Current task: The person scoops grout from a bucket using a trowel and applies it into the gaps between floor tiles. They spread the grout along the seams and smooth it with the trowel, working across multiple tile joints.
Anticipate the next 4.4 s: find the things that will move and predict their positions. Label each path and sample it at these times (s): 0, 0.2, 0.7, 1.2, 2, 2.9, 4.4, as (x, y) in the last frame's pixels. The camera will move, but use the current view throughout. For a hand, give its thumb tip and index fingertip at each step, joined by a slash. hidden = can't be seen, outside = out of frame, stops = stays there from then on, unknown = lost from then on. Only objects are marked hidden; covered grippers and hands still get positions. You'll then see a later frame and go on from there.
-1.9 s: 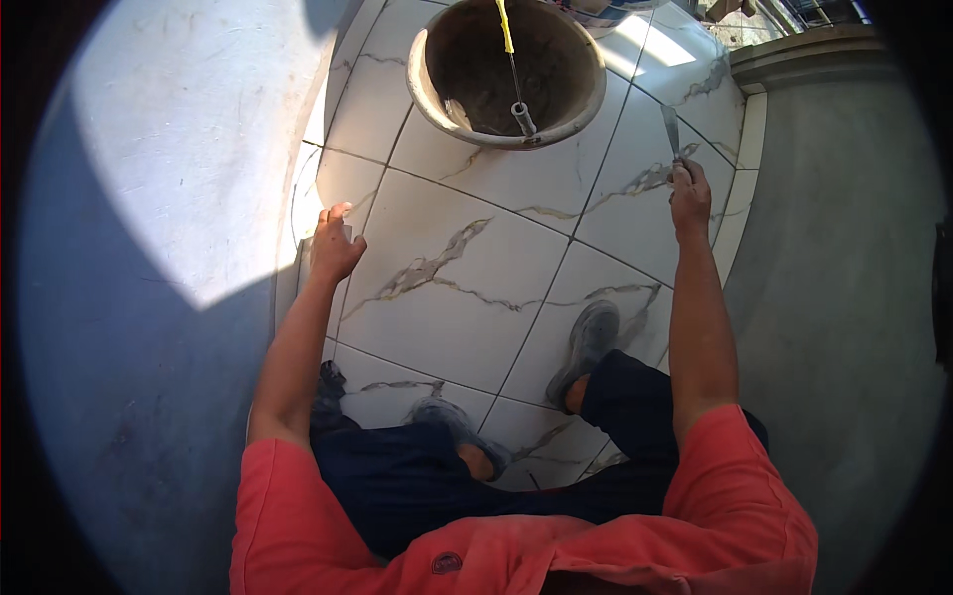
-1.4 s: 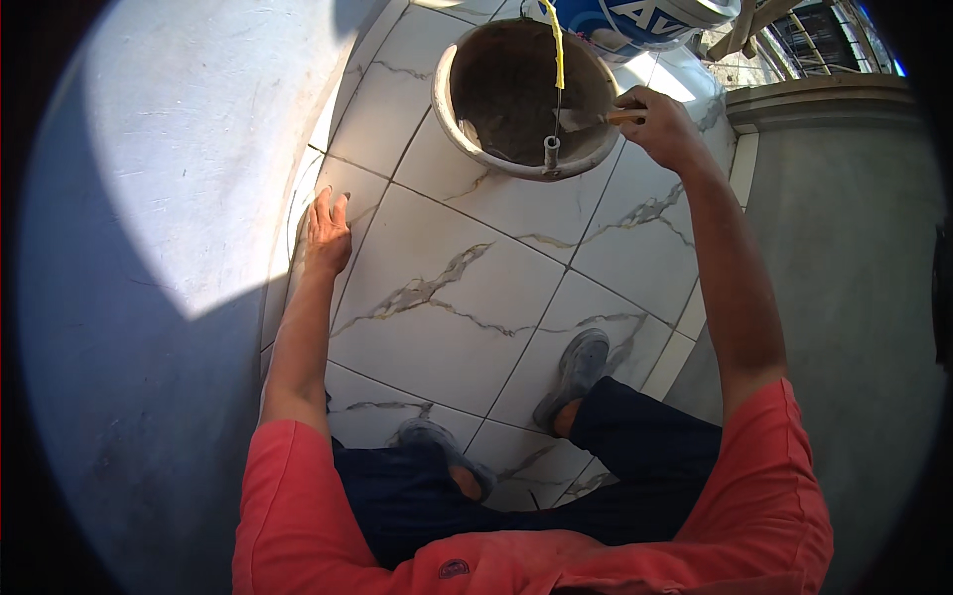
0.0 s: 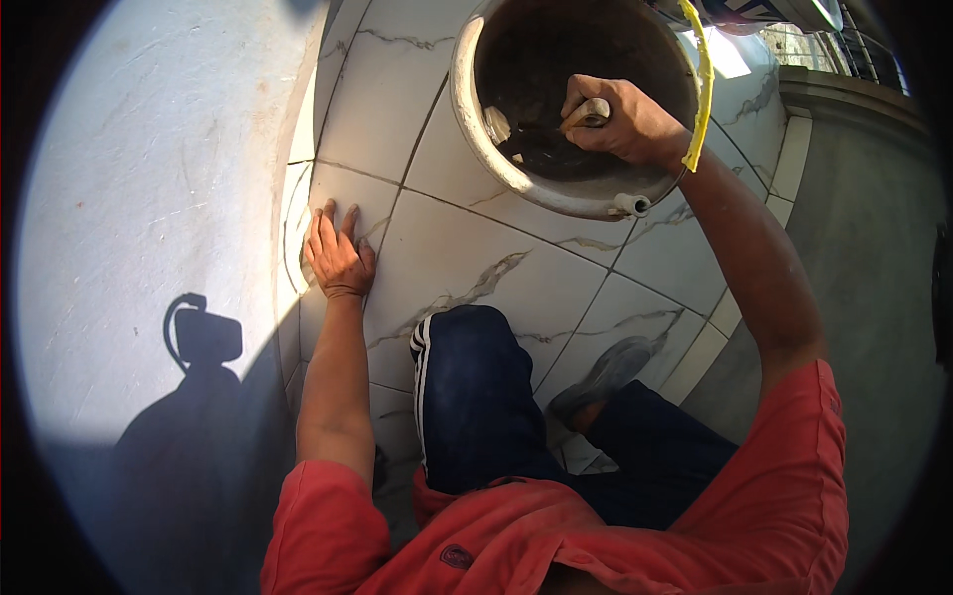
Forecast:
wooden-handled trowel: (573, 122) (575, 131) (625, 110) (593, 119) (619, 120) (665, 285) (580, 304)
left hand: (363, 243)/(349, 207) (361, 243)/(348, 207) (359, 244)/(347, 207) (356, 243)/(346, 206) (358, 243)/(346, 205) (346, 237)/(338, 204) (343, 235)/(333, 200)
right hand: (570, 136)/(576, 119) (574, 148)/(577, 131) (640, 99)/(635, 85) (582, 150)/(583, 139) (607, 117)/(615, 112) (679, 284)/(673, 280) (581, 307)/(577, 288)

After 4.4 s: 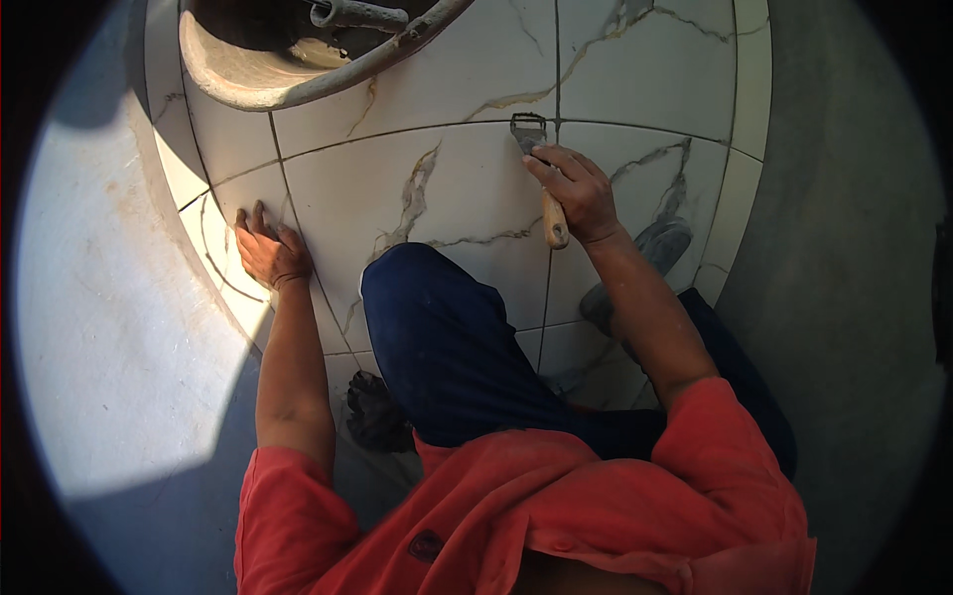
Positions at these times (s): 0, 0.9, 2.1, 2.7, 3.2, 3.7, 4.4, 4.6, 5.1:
wooden-handled trowel: (542, 174) (484, 163) (474, 178) (538, 160) (512, 176) (484, 189) (444, 189) (424, 171) (407, 186)
right hand: (547, 178)/(527, 158) (487, 162)/(464, 145) (474, 179)/(451, 161) (534, 163)/(525, 136) (511, 176)/(493, 155) (487, 186)/(462, 166) (449, 187)/(420, 171) (427, 170)/(398, 154) (414, 185)/(386, 172)

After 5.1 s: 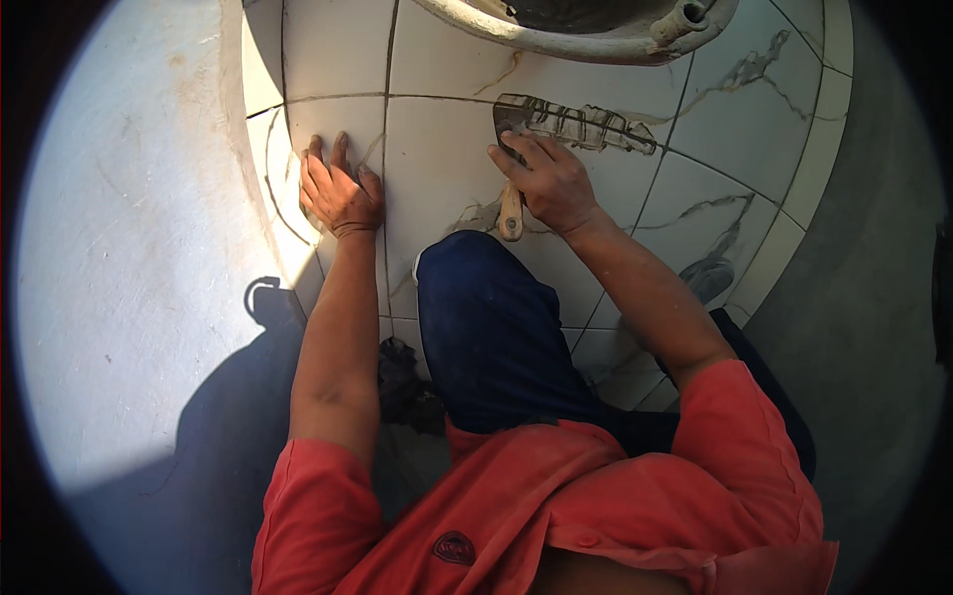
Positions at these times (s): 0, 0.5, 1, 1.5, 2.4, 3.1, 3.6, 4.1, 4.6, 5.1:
wooden-handled trowel: (511, 167) (495, 172) (517, 173) (544, 185) (574, 195) (613, 191) (644, 196) (696, 193) (650, 179) (632, 184)
left hand: (364, 171)/(340, 134) (360, 176)/(336, 140) (362, 172)/(338, 138) (359, 170)/(334, 137) (355, 172)/(331, 137) (349, 170)/(327, 137) (349, 168)/(326, 136) (349, 163)/(325, 132) (360, 145)/(331, 118) (364, 171)/(323, 134)
right hand: (517, 167)/(494, 147) (494, 171)/(478, 152) (519, 176)/(502, 156) (543, 180)/(527, 160) (575, 185)/(563, 167) (612, 186)/(602, 166) (641, 191)/(637, 170) (690, 176)/(692, 165) (648, 173)/(649, 159) (628, 181)/(624, 168)

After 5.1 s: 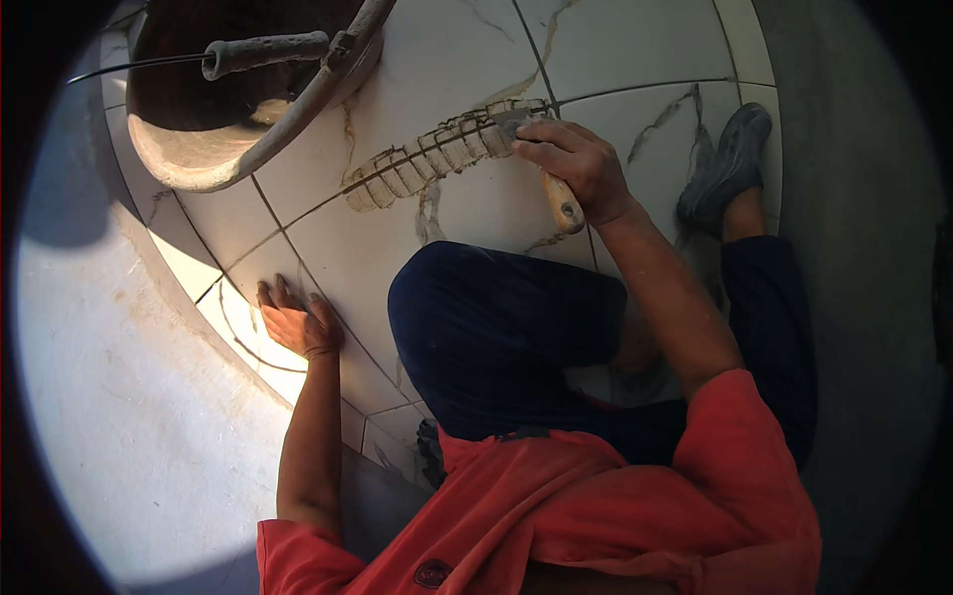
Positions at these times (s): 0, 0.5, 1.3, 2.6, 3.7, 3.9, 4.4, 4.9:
wooden-handled trowel: (542, 165) (563, 198) (487, 158) (395, 207) outside outside outside outside
left hand: (317, 291)/(273, 277) (317, 309)/(284, 277) (316, 298)/(291, 271) (322, 297)/(298, 269) stops
right hand: (537, 165)/(521, 156) (560, 179)/(543, 168) (488, 160)/(468, 148) (400, 212)/(378, 207) outside outside outside outside

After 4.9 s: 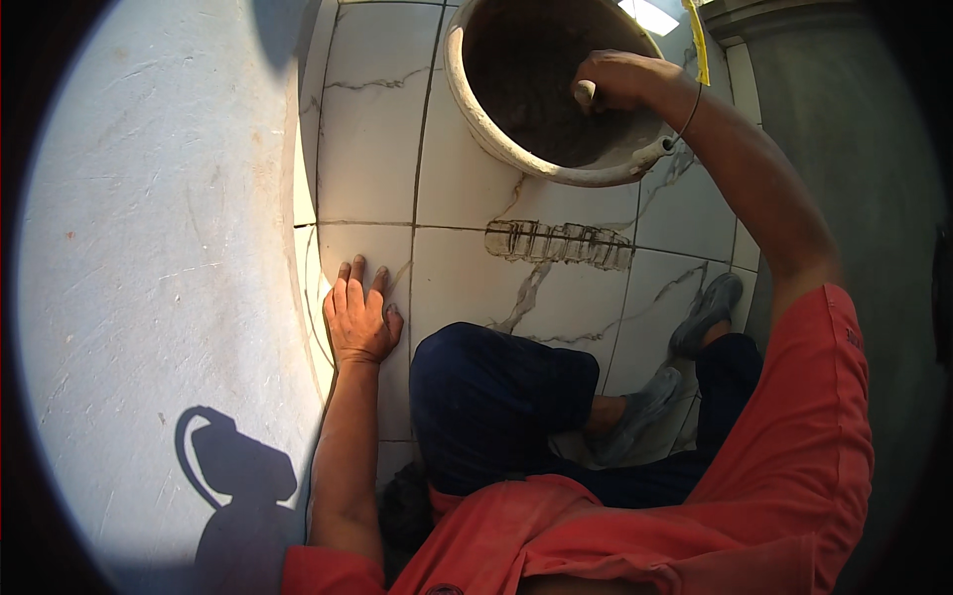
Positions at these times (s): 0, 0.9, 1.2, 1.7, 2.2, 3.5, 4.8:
wooden-handled trowel: (585, 98) (734, 88) (686, 260) (496, 249) (486, 267) (445, 276) (505, 272)
left hand: (385, 310)/(381, 272) (389, 307)/(384, 269) (387, 305)/(382, 266) (386, 295)/(384, 251) stops
right hand: (600, 102)/(588, 102) (728, 92)/(720, 76) (678, 258)/(674, 233) (492, 249)/(484, 240) (483, 265)/(472, 257) (442, 269)/(440, 268) (499, 265)/(492, 258)

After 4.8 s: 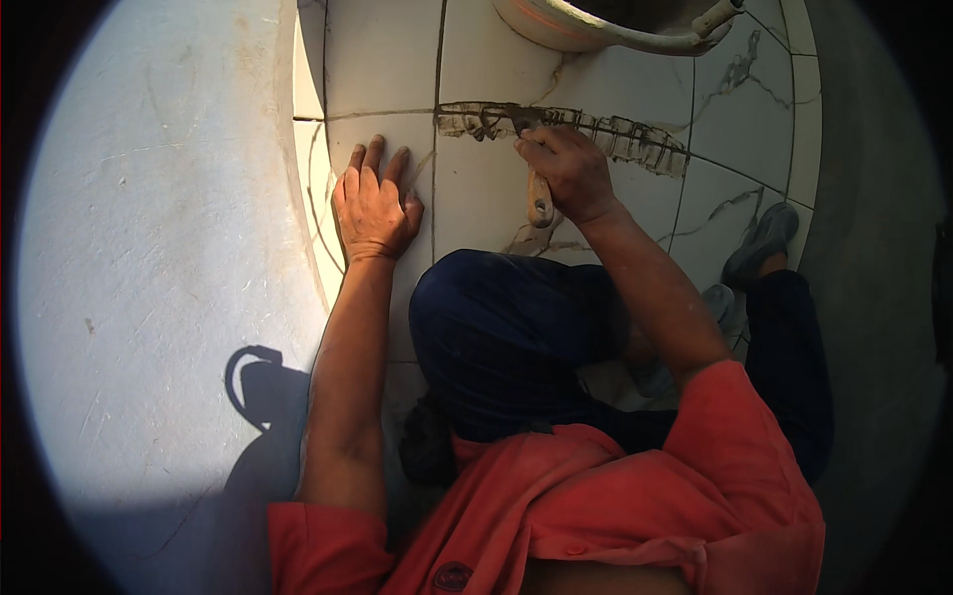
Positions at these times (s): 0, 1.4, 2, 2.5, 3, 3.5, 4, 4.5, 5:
wooden-handled trowel: (535, 167) (702, 215) (710, 214) (726, 206) (726, 212) (729, 209) (710, 209) (719, 205) (726, 198)
left hand: (399, 200)/(396, 151) (365, 197)/(348, 159) (364, 196)/(347, 159) (359, 199)/(344, 159) (357, 198)/(343, 159) (364, 198)/(345, 161) (367, 200)/(353, 160) (365, 199)/(347, 161) (358, 200)/(346, 162)
right hand: (528, 160)/(518, 151) (699, 207)/(700, 200) (708, 203)/(709, 196) (722, 202)/(724, 197) (725, 205)/(727, 200) (726, 201)/(729, 200) (704, 201)/(706, 194) (715, 199)/(718, 195) (723, 196)/(727, 192)

